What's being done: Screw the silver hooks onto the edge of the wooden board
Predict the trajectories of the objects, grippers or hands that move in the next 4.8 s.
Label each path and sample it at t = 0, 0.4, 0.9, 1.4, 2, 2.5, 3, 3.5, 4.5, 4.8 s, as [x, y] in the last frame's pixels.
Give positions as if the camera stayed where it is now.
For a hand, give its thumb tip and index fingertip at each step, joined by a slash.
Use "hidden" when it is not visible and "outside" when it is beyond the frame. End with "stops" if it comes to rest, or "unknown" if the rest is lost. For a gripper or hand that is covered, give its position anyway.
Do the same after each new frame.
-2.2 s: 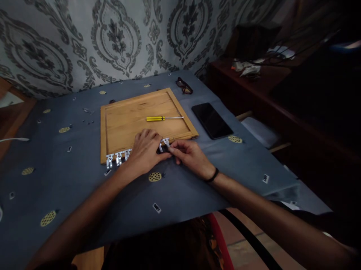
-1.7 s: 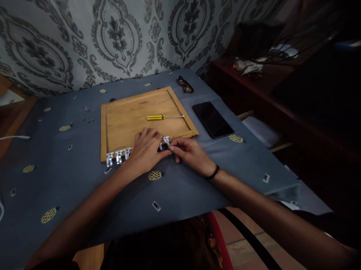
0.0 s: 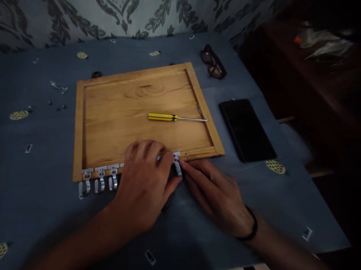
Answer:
left hand: [175, 171]/[172, 160] [175, 169]/[172, 160] [175, 170]/[173, 160] [175, 169]/[172, 161] [174, 168]/[172, 160] [174, 168]/[172, 160] [174, 173]/[171, 155] [164, 176]/[165, 157] [179, 174]/[172, 157] [175, 175]/[169, 158]

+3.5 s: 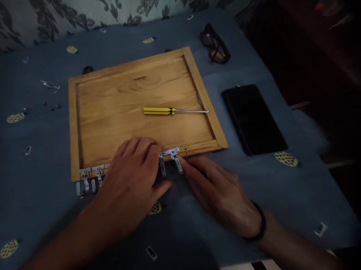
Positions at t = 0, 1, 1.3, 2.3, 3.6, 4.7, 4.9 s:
left hand: [163, 174]/[163, 154] [178, 171]/[170, 153] [174, 171]/[167, 155] [168, 176]/[166, 154] [177, 167]/[173, 154] stops
right hand: [188, 174]/[175, 159] [187, 175]/[175, 160] [186, 173]/[174, 159] [187, 174]/[176, 160] [196, 173]/[180, 161] [193, 173]/[176, 159] [190, 172]/[177, 160]

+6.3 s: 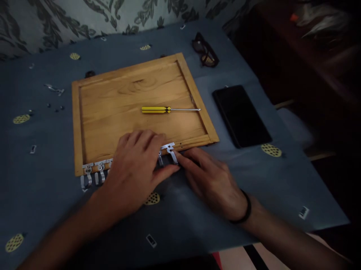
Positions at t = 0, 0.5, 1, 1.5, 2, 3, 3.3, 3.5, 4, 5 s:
left hand: [173, 161]/[165, 143] [129, 168]/[127, 160] [51, 157]/[60, 150] [62, 120]/[53, 111] [60, 120]/[52, 112] [46, 119]/[47, 128] [89, 124]/[92, 124] [161, 146]/[159, 147] [169, 146]/[168, 150] [168, 146]/[169, 151]

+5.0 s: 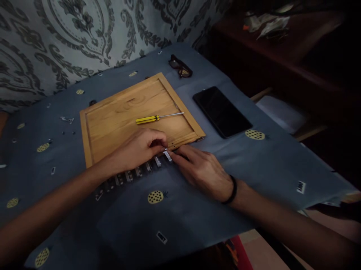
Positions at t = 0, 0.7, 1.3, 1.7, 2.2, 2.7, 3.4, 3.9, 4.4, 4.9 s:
yellow-handled screwdriver: [157, 118] [157, 118] [157, 118] [157, 118] [157, 118] [157, 118] [151, 111] [178, 109] [163, 124] [163, 123]
left hand: [163, 148]/[164, 152] [161, 148]/[163, 152] [160, 158]/[156, 153] [167, 162]/[158, 153] [169, 161]/[160, 153] [170, 162]/[160, 153] [170, 163]/[159, 155] stops
right hand: [177, 159]/[166, 154] [177, 159]/[165, 154] [178, 160]/[165, 154] [176, 161]/[165, 155] [175, 161]/[165, 154] [180, 156]/[165, 150] [152, 116]/[153, 112] [168, 121]/[176, 116] [152, 137]/[162, 127] [152, 137]/[162, 127]

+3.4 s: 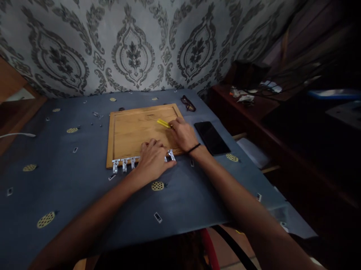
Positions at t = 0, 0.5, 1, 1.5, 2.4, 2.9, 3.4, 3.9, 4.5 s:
yellow-handled screwdriver: [166, 124] [191, 124] [179, 131] [179, 131] [177, 133] [179, 133] [181, 134] [183, 133] [179, 131]
right hand: [167, 128]/[168, 125] [188, 126]/[190, 126] [175, 134]/[179, 132] [175, 134]/[178, 133] [171, 137]/[175, 131] [170, 138]/[173, 132] [171, 138]/[181, 135] [173, 135]/[182, 134] [174, 135]/[173, 131]

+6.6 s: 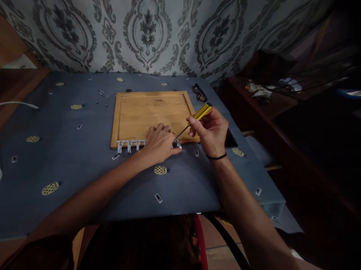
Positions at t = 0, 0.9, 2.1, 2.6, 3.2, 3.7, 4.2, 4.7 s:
right hand: [187, 120]/[198, 119] [183, 124]/[193, 121] [185, 119]/[197, 121] [183, 124]/[184, 123] [187, 121]/[188, 116] [186, 120]/[190, 117] [182, 127]/[193, 122] [181, 126]/[189, 124]

